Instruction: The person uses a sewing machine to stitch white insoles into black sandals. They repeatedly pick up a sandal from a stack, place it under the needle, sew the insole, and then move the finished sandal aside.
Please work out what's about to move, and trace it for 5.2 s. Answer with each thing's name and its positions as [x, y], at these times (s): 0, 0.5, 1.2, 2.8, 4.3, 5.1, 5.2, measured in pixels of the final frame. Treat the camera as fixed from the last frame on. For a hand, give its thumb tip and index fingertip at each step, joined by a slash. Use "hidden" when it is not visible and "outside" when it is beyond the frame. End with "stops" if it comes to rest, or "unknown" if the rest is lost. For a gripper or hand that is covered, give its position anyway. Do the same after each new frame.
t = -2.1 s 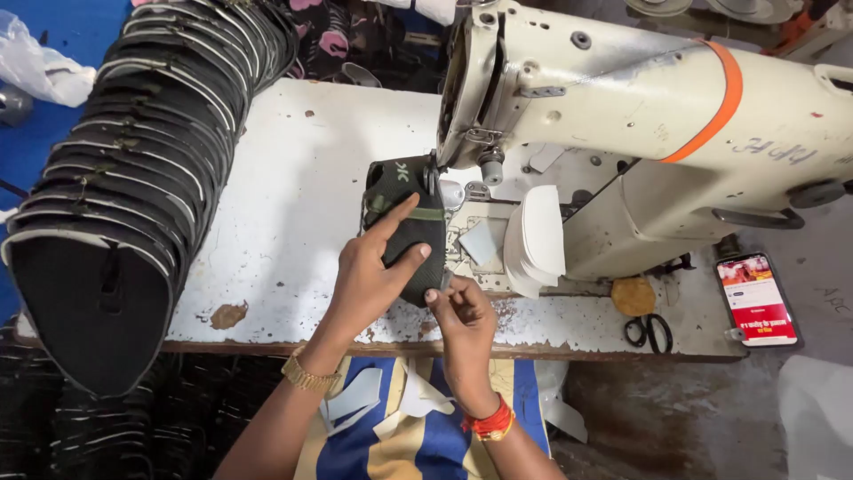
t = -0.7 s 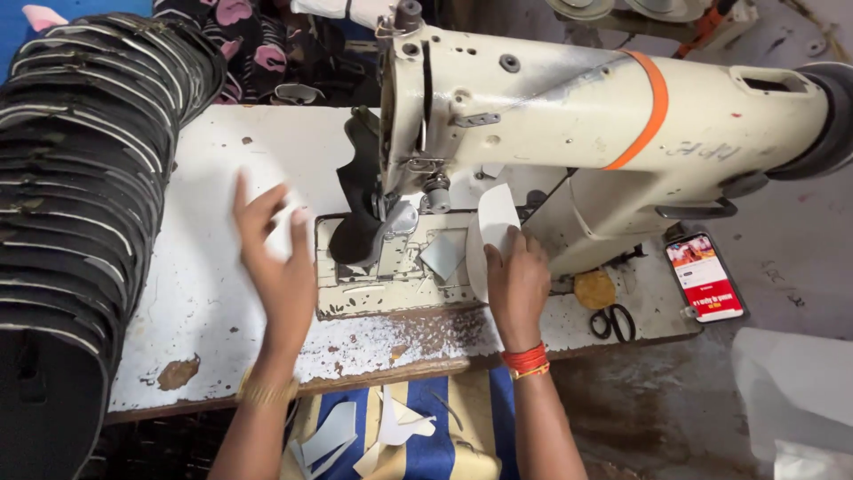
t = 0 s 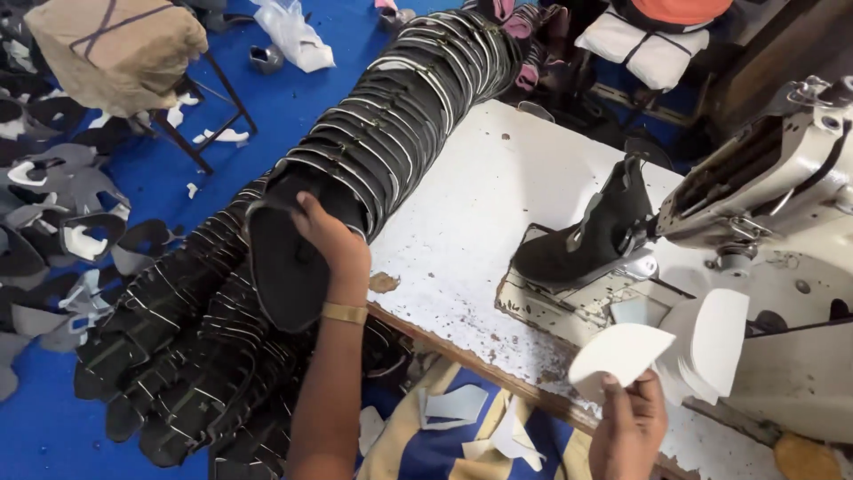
black sandal upper: [293, 260] [495, 276] [477, 282] [609, 286] [600, 251] [584, 262] [582, 257]
white half-round insole piece: [620, 355] [457, 376] [500, 357] hidden hidden hidden hidden
left hand: [298, 193]/[293, 188] [432, 342]/[447, 335] [431, 302]/[450, 294] [624, 268]/[622, 239] [608, 223]/[600, 213] [594, 285]/[603, 227] [597, 273]/[602, 216]
right hand: [610, 378]/[622, 366] [480, 383]/[483, 378] [501, 367]/[496, 364] [620, 335]/[640, 290] [669, 260]/[691, 254] [578, 320]/[588, 314] [579, 311]/[590, 302]

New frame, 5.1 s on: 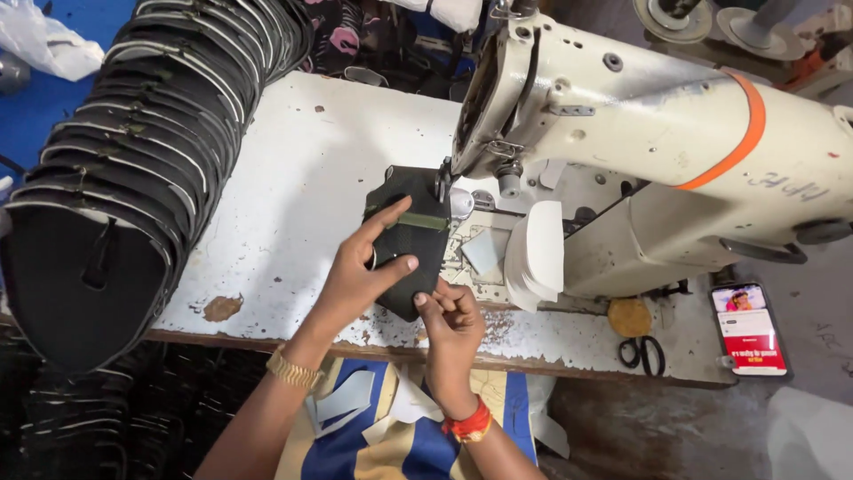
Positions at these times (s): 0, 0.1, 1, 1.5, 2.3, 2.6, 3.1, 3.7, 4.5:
black sandal upper: [411, 240] [408, 236] [410, 195] [427, 198] stops
black sandal upper: [83, 287] [83, 287] [83, 287] [65, 335] [36, 326] [60, 313] [11, 321] [308, 310] [336, 303]
white half-round insole piece: [545, 244] [545, 244] [540, 229] [551, 237] [450, 311] [431, 321] [404, 339] [322, 389] [378, 373]
left hand: [415, 265]/[407, 203] [415, 251]/[405, 192] [443, 160]/[425, 90] [124, 217]/[118, 197] [119, 237]/[52, 225] [99, 249]/outside [67, 272]/outside [270, 376]/[288, 362] [301, 356]/[304, 316]
right hand: [422, 298]/[429, 289] [419, 289]/[428, 277] [528, 245]/[555, 240] [553, 273]/[572, 259] [459, 333]/[464, 321] [444, 340]/[448, 321] [418, 353]/[416, 338] [360, 389]/[356, 383] [391, 383]/[384, 375]

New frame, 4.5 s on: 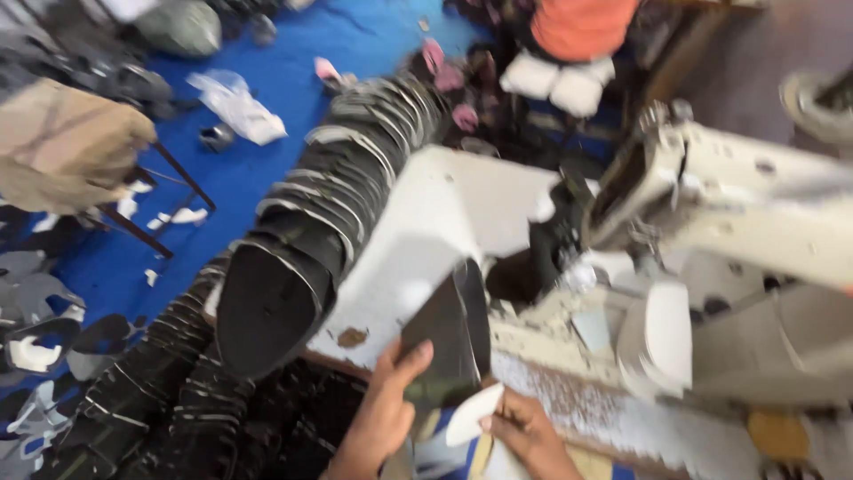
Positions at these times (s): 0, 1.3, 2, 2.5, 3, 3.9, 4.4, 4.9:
black sandal upper: [446, 336] [506, 323] [516, 277] [524, 268] [524, 266] [521, 276] [528, 241] [544, 237]
white half-round insole piece: [669, 331] [669, 331] [669, 331] [669, 331] [669, 331] [669, 331] [669, 331] [680, 283]
left hand: [411, 380]/[417, 344] [514, 305]/[519, 300] [536, 255]/[539, 247] [543, 240]/[543, 227] [526, 269]/[514, 242] [535, 291]/[526, 242] [549, 225]/[537, 161] [477, 226]/[466, 208]
right hand: [485, 425]/[478, 415] [528, 371]/[539, 317] [528, 308]/[549, 279] [583, 251]/[588, 231] [588, 280]/[609, 271] [534, 332]/[543, 314] [596, 315]/[605, 291] [653, 311]/[682, 303]

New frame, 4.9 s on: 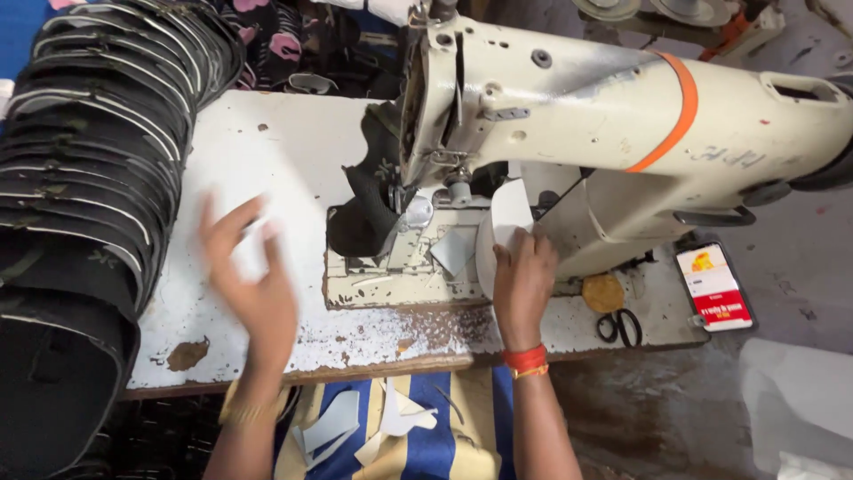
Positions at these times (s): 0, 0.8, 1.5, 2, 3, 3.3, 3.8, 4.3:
black sandal upper: [53, 380] outside [275, 347] [291, 371] [375, 281] [350, 264] [360, 247] [352, 253]
white half-round insole piece: [512, 217] [370, 405] [336, 412] [321, 334] hidden hidden hidden hidden
left hand: [269, 228]/[241, 213] [99, 401]/[92, 395] [267, 400]/[261, 365] [285, 381]/[290, 349] [384, 257]/[374, 228] [368, 236]/[370, 210] [372, 216]/[376, 187] [359, 271]/[327, 219]
right hand: [497, 251]/[518, 235] [392, 404]/[382, 386] [356, 411]/[345, 406] [348, 361]/[333, 316] [410, 316]/[412, 262] [370, 299]/[394, 248] [436, 190]/[456, 155] [438, 262]/[440, 259]

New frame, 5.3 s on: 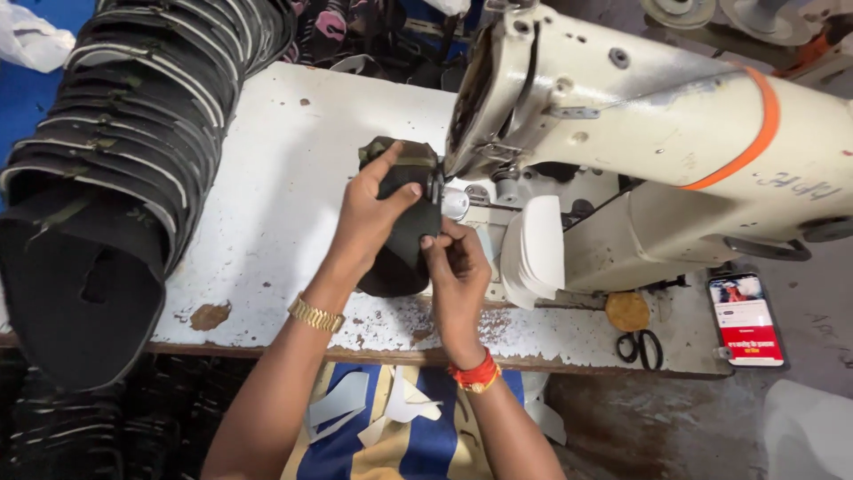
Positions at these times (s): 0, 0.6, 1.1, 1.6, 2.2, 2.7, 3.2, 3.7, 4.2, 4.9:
black sandal upper: [403, 224] [424, 178] [421, 186] [421, 186] [421, 186] [421, 186] [421, 186] [421, 186] [420, 153] [418, 121]
black sandal upper: [80, 296] [80, 296] [81, 311] [270, 279] [315, 303] [332, 300] [352, 306] [428, 256] [401, 220] [402, 198]
white half-round insole piece: [542, 241] [550, 219] [530, 287] [318, 426] [366, 372] [363, 275] hidden hidden hidden hidden
left hand: [418, 188]/[401, 145] [437, 148]/[427, 88] [26, 250]/[53, 241] [272, 344]/[269, 343] [293, 363]/[298, 320] [322, 318]/[329, 294] [346, 302]/[355, 287] [439, 230]/[434, 206] [427, 195]/[433, 168] [414, 162]/[422, 146]
right hand: [430, 243]/[437, 223] [537, 250]/[558, 243] [519, 311]/[529, 301] [357, 408]/[355, 399] [392, 372]/[391, 371] [385, 313]/[377, 270] [379, 354]/[384, 286] [453, 294]/[463, 240] [419, 257]/[444, 219] [453, 124]/[452, 92]

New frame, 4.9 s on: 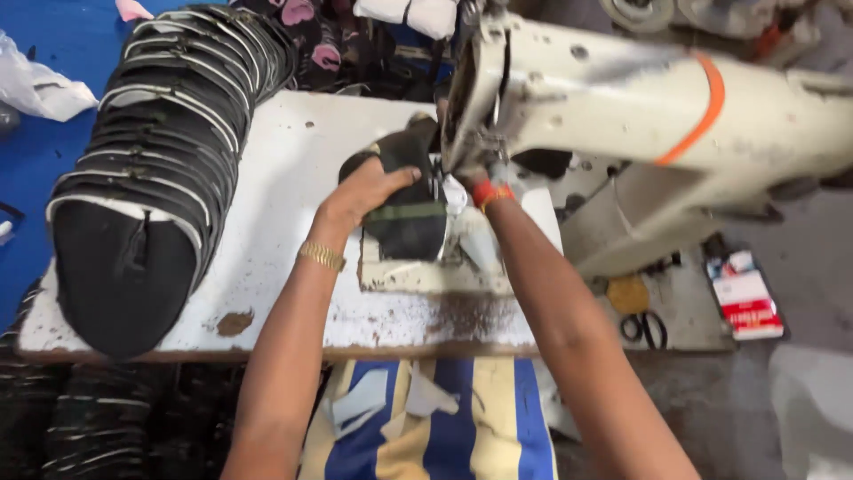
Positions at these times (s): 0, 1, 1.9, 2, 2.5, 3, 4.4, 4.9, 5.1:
black sandal upper: [416, 133] [416, 154] [393, 166] [372, 146] [420, 127] [420, 127] hidden hidden hidden
black sandal upper: [407, 203] [405, 233] [411, 233] [410, 209] [414, 219] [412, 233] [418, 201] [428, 199] [428, 199]
black sandal upper: [123, 276] [123, 276] [123, 276] [123, 276] [123, 276] [123, 276] [123, 276] [131, 304] [112, 303]
white half-round insole piece: [541, 220] [541, 220] [541, 220] [541, 220] [541, 220] [541, 220] [545, 228] [551, 224] [568, 230]
left hand: [416, 169]/[422, 154] [428, 205]/[429, 196] [428, 207]/[432, 194] [424, 195]/[429, 195] [420, 208]/[413, 204] [423, 266]/[389, 201] [446, 162]/[431, 91] [67, 228]/[67, 242] [109, 179]/[116, 185]
right hand: [449, 134]/[446, 104] [469, 190]/[470, 170] [444, 182]/[446, 149] [429, 143]/[429, 112] [483, 203]/[485, 196] [431, 299]/[437, 295] [538, 249]/[558, 239] [552, 264]/[559, 241] [568, 272]/[582, 242]

